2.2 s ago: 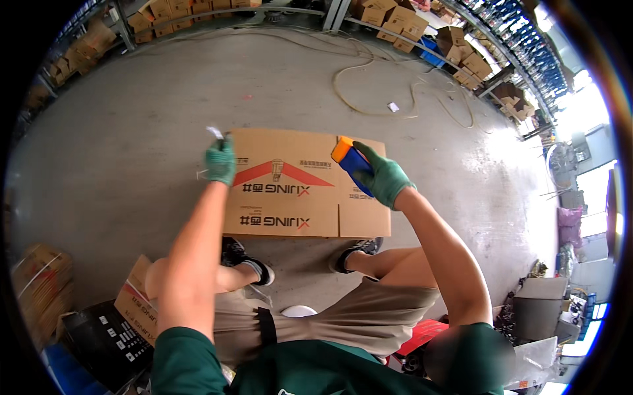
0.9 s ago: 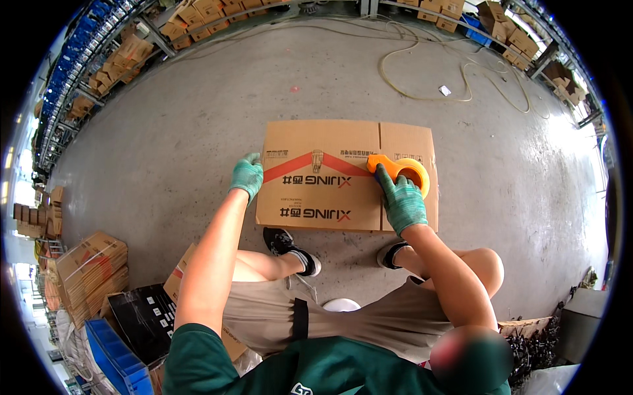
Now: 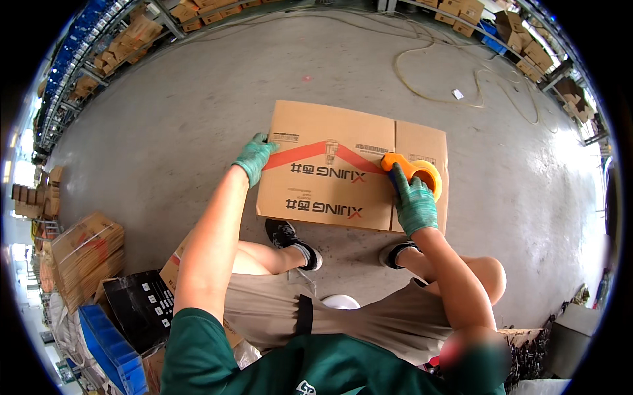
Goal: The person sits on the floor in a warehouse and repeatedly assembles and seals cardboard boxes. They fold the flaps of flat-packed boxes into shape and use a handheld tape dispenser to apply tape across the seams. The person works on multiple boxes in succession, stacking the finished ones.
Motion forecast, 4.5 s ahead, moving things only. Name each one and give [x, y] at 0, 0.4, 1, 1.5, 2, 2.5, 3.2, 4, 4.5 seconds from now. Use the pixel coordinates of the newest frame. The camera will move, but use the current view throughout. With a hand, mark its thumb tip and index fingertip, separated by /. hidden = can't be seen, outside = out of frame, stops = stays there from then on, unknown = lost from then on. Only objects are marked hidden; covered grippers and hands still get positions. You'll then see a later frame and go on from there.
blue and orange tape dispenser: [413, 174] [439, 164] [428, 193] stops
XIJING cardboard box: [351, 166] [298, 110] [289, 120] [294, 121] [290, 114] [291, 113] [311, 135] [324, 138] [329, 142]
left hand: [275, 142]/[278, 142] [192, 130]/[196, 117] [203, 138]/[202, 123] [206, 139]/[203, 122] [208, 139]/[204, 120] [210, 140]/[193, 94] [247, 113]/[234, 96] [242, 114]/[238, 94] [238, 123]/[238, 99]
right hand: [401, 197]/[395, 166] [424, 179]/[433, 151] [404, 103]/[399, 57] [441, 99]/[425, 83] [431, 99]/[412, 87] [369, 138]/[363, 125] [398, 108]/[392, 87] [399, 121]/[393, 95] [449, 141]/[450, 122]

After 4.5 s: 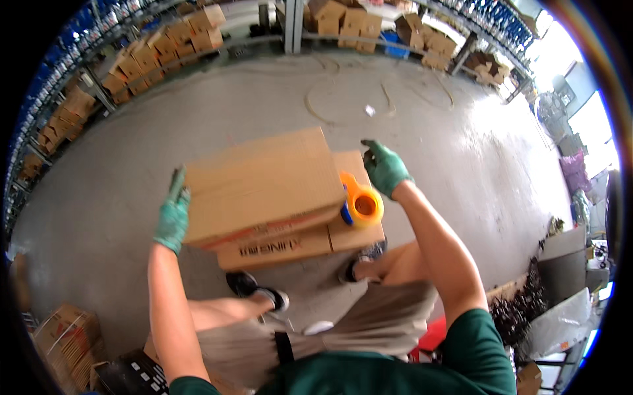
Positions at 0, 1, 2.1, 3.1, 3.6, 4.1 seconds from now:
blue and orange tape dispenser: [360, 202] [277, 158] [292, 150] [264, 160] [381, 134] [374, 150]
XIJING cardboard box: [262, 190] [263, 192] [227, 205] [227, 205] [247, 190] [268, 181]
left hand: [185, 188]/[181, 166] [192, 185]/[190, 164] [246, 152]/[265, 157] [175, 192]/[166, 184] [220, 221]/[208, 167] [225, 220]/[225, 178]
right hand: [365, 158]/[363, 142] [283, 134]/[278, 131] [307, 128]/[306, 136] [267, 149]/[279, 140] [387, 128]/[391, 121] [379, 157]/[368, 141]

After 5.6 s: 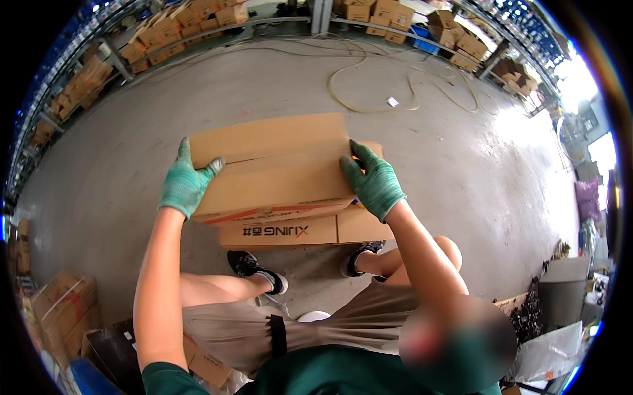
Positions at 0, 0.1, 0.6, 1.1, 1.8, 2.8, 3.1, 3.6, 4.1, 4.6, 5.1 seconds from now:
blue and orange tape dispenser: [355, 201] [355, 201] [355, 201] [355, 201] [355, 201] [365, 174] [375, 167] [357, 211] stops
XIJING cardboard box: [270, 168] [261, 172] [185, 172] [136, 181] [142, 205] [133, 207] stops
XIJING cardboard box: [302, 230] [302, 230] [302, 230] [302, 230] [302, 230] [302, 194] [293, 189] [254, 158] [239, 169] [250, 160] [259, 164]
left hand: [218, 155]/[193, 142] [207, 157]/[193, 157] [95, 176]/[140, 164] [130, 241]/[123, 231] [145, 239]/[148, 242] [223, 198]/[220, 198] [205, 188]/[205, 181] [167, 196]/[165, 178] [174, 200]/[168, 183] [199, 204]/[192, 180] [194, 178]/[180, 157]
right hand: [346, 159]/[349, 152] [342, 163]/[346, 155] [339, 181]/[333, 136] [278, 175]/[265, 140] [359, 215]/[349, 198] [358, 198]/[351, 188] [359, 186]/[359, 175] [355, 178]/[359, 148] [332, 142]/[323, 112] [325, 170]/[298, 153] [337, 105]/[335, 99]

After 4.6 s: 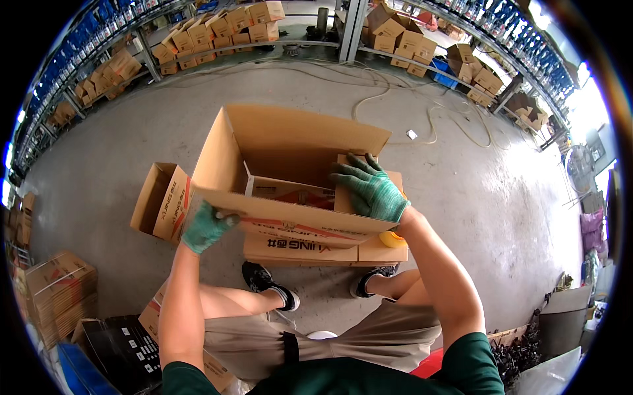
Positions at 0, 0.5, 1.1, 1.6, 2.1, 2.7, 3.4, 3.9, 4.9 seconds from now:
blue and orange tape dispenser: [392, 238] [392, 238] [392, 238] [392, 238] [412, 155] [360, 176] [347, 176] [334, 174] [443, 194]
XIJING cardboard box: [292, 176] [300, 181] [308, 195] [308, 197] [307, 198] [306, 202] [306, 202] [306, 202] [311, 198]
left hand: [231, 211]/[225, 187] [233, 185]/[220, 162] [235, 172]/[236, 153] [232, 174]/[233, 156] [234, 177]/[232, 158] [246, 169]/[240, 150] [258, 161]/[259, 167] [229, 184]/[232, 185] [259, 217]/[270, 174]
right hand: [359, 193]/[337, 175] [375, 135]/[373, 130] [366, 182]/[364, 165] [391, 206]/[393, 189] [427, 155]/[420, 137] [376, 159]/[374, 169] [363, 167]/[364, 166] [343, 166]/[354, 164] [445, 193]/[448, 183]

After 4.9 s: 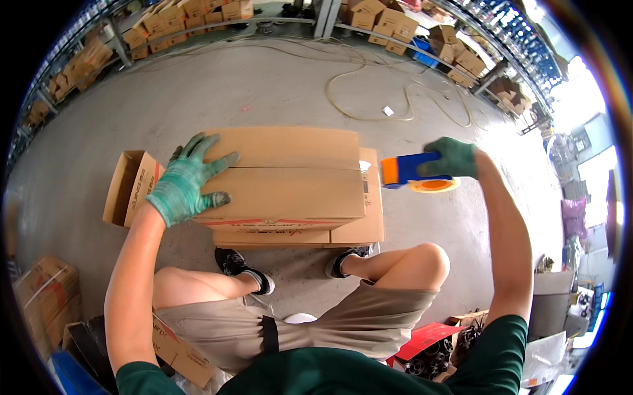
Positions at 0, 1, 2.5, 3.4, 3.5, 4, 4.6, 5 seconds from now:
blue and orange tape dispenser: [420, 173] [371, 188] [363, 188] [363, 188] [363, 188] [363, 188] [362, 181] [361, 182]
XIJING cardboard box: [132, 188] [132, 188] [132, 188] [117, 186] [108, 192] [93, 201] stops
XIJING cardboard box: [277, 178] [277, 178] [159, 205] [149, 181] [140, 187] [126, 195] [126, 201] [126, 201]
XIJING cardboard box: [302, 236] [302, 236] [302, 236] [302, 236] [302, 236] [302, 236] [302, 236] [290, 194]
left hand: [222, 201]/[232, 154] [361, 177]/[363, 165] [156, 242]/[160, 244] [161, 217]/[163, 208] [153, 224]/[152, 214] [139, 231]/[131, 222] [210, 195]/[211, 187] [214, 191]/[213, 190]
right hand: [422, 171]/[426, 161] [354, 199]/[355, 196] [308, 189]/[298, 173] [337, 232]/[328, 223] [337, 229]/[327, 221] [351, 226]/[340, 218] [361, 211]/[351, 186] [356, 208]/[348, 194]

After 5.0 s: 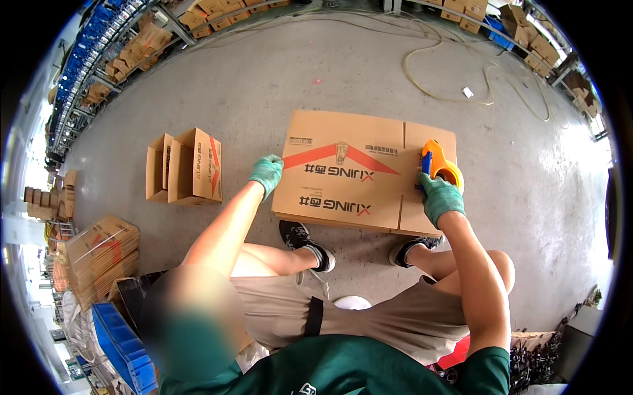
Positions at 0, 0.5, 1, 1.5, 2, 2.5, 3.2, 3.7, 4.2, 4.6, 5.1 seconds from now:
blue and orange tape dispenser: [439, 168] [453, 176] [434, 210] [434, 210] [434, 210] [434, 210] [434, 210] [434, 210] [456, 185] [452, 101] [392, 130]
XIJING cardboard box: [362, 172] [319, 119] [313, 132] [310, 125] [343, 136] [337, 147] [344, 150] [350, 154] [356, 154] [354, 155] [343, 160]
left hand: [283, 162]/[283, 160] [219, 142]/[220, 128] [228, 152]/[225, 136] [235, 157]/[230, 138] [232, 148]/[253, 124] [264, 126]/[246, 101] [262, 125]/[266, 113] [274, 128]/[277, 107] [276, 126]/[277, 106] [272, 129]/[274, 110] [290, 117]/[285, 106]
right hand: [431, 195]/[424, 178] [430, 189]/[439, 171] [418, 125]/[413, 81] [427, 138]/[417, 133] [400, 142]/[383, 120] [422, 115]/[417, 102] [406, 134]/[407, 117] [415, 138]/[416, 116] [432, 183]/[438, 170] [492, 86]/[471, 74] [421, 111]/[422, 118]

